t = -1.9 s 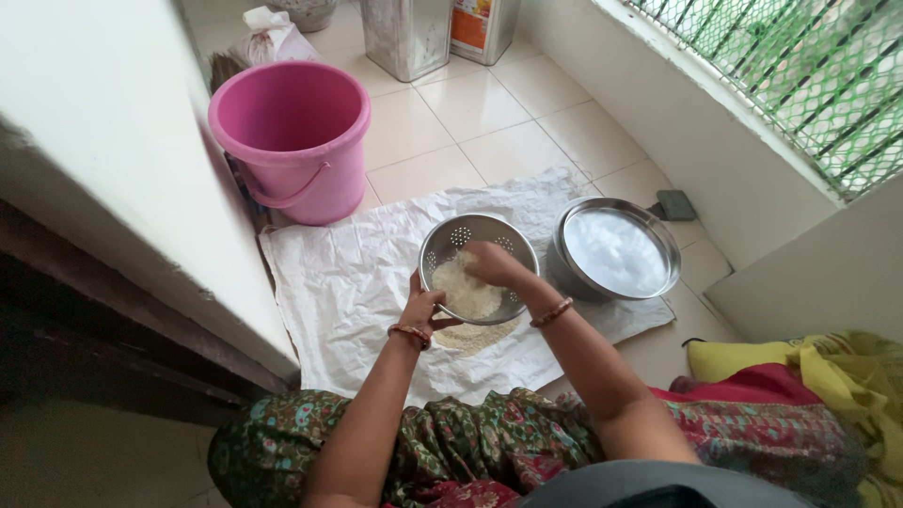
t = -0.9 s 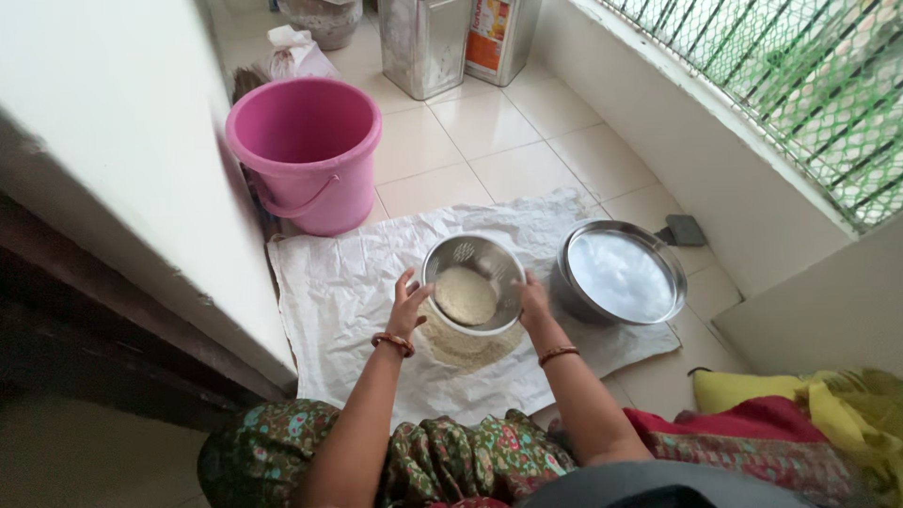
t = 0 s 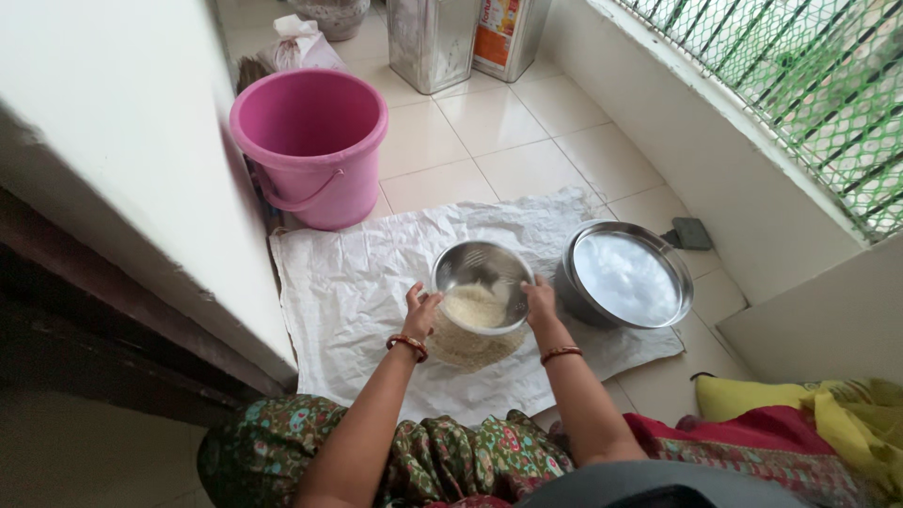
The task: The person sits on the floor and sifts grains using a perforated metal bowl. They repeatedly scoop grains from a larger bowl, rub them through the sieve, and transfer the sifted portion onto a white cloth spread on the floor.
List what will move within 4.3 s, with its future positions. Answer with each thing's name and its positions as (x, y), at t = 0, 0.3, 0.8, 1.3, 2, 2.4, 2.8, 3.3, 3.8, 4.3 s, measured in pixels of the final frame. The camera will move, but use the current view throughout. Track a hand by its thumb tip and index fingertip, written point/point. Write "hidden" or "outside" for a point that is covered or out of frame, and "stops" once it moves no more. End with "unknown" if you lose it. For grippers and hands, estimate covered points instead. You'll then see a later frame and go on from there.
perforated steel bowl: (483, 286) (488, 284) (491, 287) (476, 309) (477, 318) (477, 319) (476, 318) (479, 318) (483, 301) (494, 309)
left hand: (439, 295)/(420, 285) (440, 294)/(420, 284) (442, 300)/(424, 291) (448, 332)/(429, 306) (444, 341)/(430, 311) (445, 341)/(430, 310) (442, 342)/(429, 311) (444, 335)/(432, 303) (450, 330)/(437, 291) (454, 332)/(445, 293)
right hand: (517, 281)/(516, 269) (521, 280)/(521, 268) (523, 286)/(523, 274) (513, 295)/(512, 286) (480, 340)/(473, 327) (477, 337)/(473, 317) (473, 340)/(470, 318) (470, 327)/(464, 320) (498, 273)/(492, 268) (477, 328)/(473, 307)

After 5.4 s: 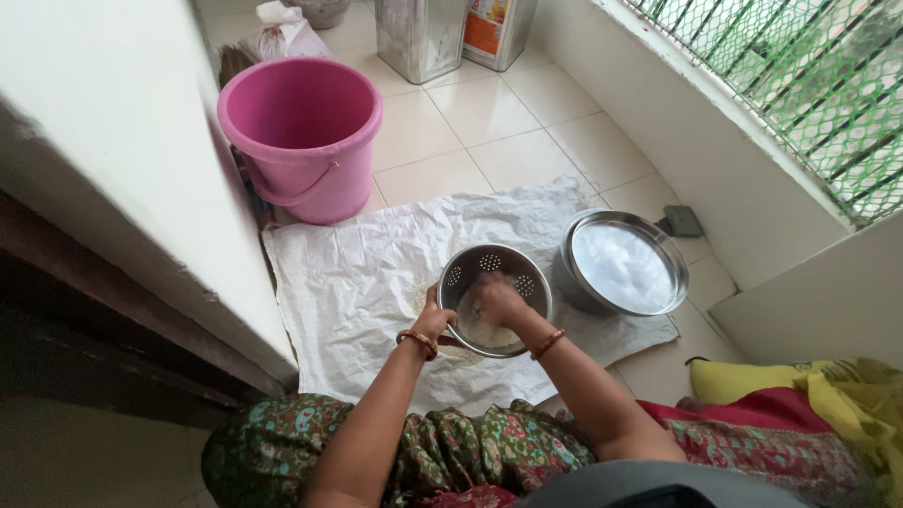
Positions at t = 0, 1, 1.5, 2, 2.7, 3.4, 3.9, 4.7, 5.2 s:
right hand: (473, 323)/(473, 300) (475, 333)/(469, 321) (476, 317)/(477, 291) (459, 321)/(457, 309) (497, 325)/(485, 330) (465, 302)/(470, 287) (505, 268)/(494, 269) (470, 332)/(465, 314) (504, 248)/(497, 245)

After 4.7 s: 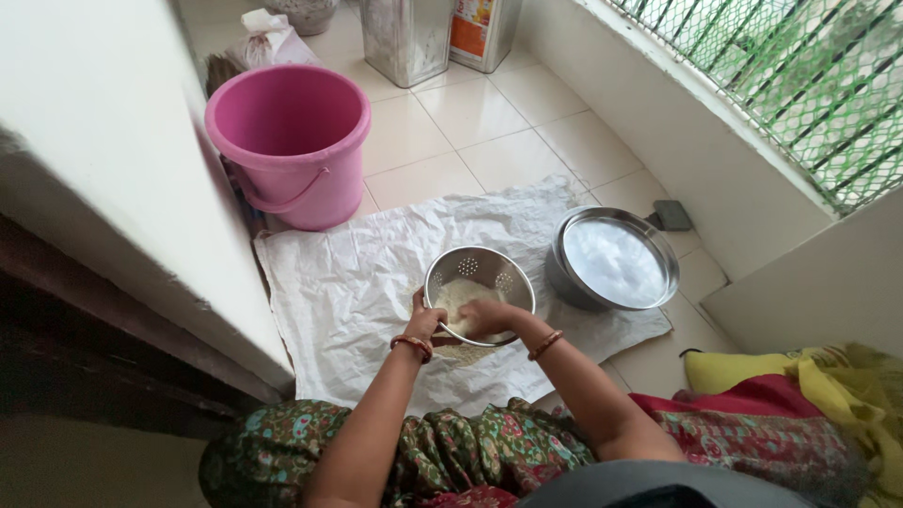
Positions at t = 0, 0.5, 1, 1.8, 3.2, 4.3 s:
perforated steel bowl: (480, 295) (479, 291) (471, 328) (478, 277) (462, 304) (463, 307)
left hand: (446, 318)/(431, 286) (443, 317)/(429, 281) (437, 299)/(425, 276) (429, 281)/(417, 277) (439, 323)/(419, 303) (431, 326)/(417, 301)
right hand: (463, 334)/(458, 317) (493, 249)/(486, 246) (492, 297)/(484, 274) (509, 277)/(509, 263) (481, 296)/(478, 276) (442, 335)/(434, 308)

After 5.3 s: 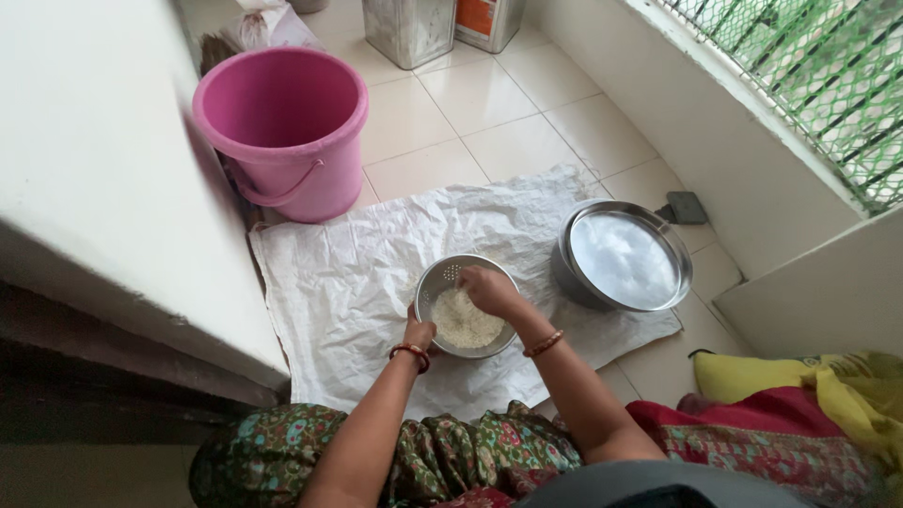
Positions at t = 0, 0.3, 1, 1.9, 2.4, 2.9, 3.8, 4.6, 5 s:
perforated steel bowl: (467, 306) (472, 298) (486, 299) (486, 295) (485, 294) (480, 291) (482, 288) (471, 272) (464, 251)
left hand: (434, 329)/(423, 295) (440, 324)/(427, 289) (447, 318)/(438, 281) (445, 317)/(437, 282) (445, 316)/(437, 281) (442, 312)/(433, 279) (440, 311)/(432, 279) (435, 301)/(420, 267) (430, 287)/(410, 254)
right hand: (472, 286)/(464, 285) (465, 286)/(464, 270) (461, 332)/(456, 314) (472, 311)/(465, 290) (462, 308)/(462, 294) (463, 330)/(452, 312) (477, 299)/(469, 287) (471, 290)/(464, 275) (457, 292)/(458, 273)

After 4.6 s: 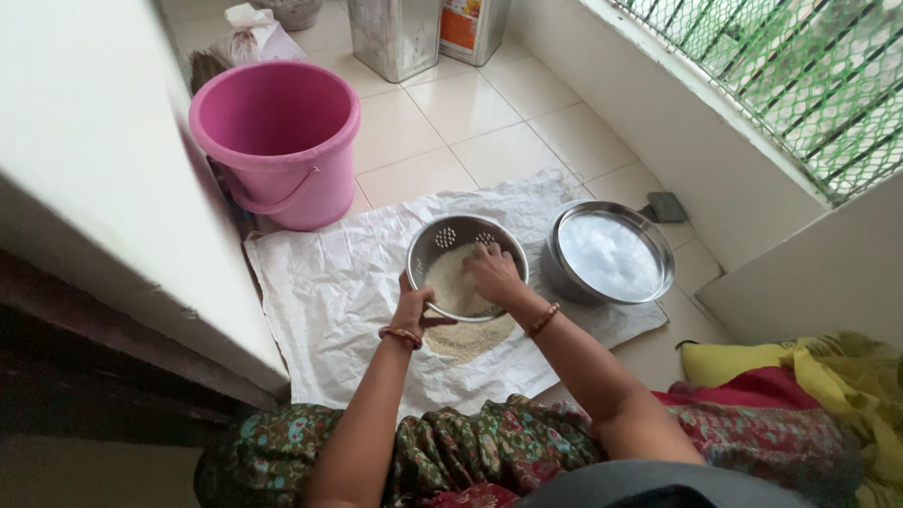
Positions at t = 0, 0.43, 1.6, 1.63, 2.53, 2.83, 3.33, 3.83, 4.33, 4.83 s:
perforated steel bowl: (467, 268) (460, 247) (461, 254) (460, 255) (471, 273) (471, 271) (472, 272) (461, 253) stops
left hand: (433, 298)/(416, 265) (428, 281)/(407, 251) (429, 291)/(406, 254) (429, 291)/(406, 254) (427, 298)/(422, 263) (426, 296)/(421, 261) (428, 297)/(422, 261) (422, 280)/(410, 254) stops
right hand: (467, 286)/(459, 273) (454, 289)/(454, 270) (455, 250)/(452, 244) (458, 243)/(453, 239) (472, 301)/(456, 287) (480, 307)/(466, 301) (473, 287)/(461, 276) (444, 286)/(431, 262) (441, 301)/(430, 291) (456, 300)/(453, 286)

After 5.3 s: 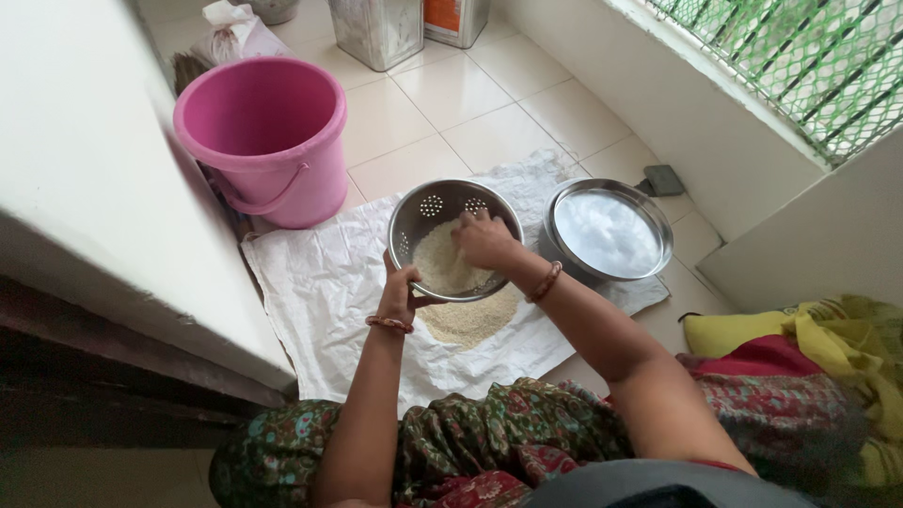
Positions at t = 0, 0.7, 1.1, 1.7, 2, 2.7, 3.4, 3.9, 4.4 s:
perforated steel bowl: (454, 240) (460, 246) (464, 247) (458, 245) (464, 248) (470, 256) (465, 251) stops
left hand: (418, 276)/(402, 243) (420, 278)/(406, 243) (422, 278)/(408, 241) (426, 280)/(402, 245) (435, 281)/(407, 249) (426, 282)/(418, 250) (423, 280)/(412, 249) (421, 271)/(408, 243) (415, 275)/(409, 245)
right hand: (457, 257)/(450, 238) (439, 291)/(437, 280) (455, 275)/(433, 265) (459, 270)/(470, 265) (440, 272)/(443, 249) (448, 305)/(426, 282) (457, 269)/(450, 253) (438, 280)/(422, 260) (477, 231)/(459, 229)

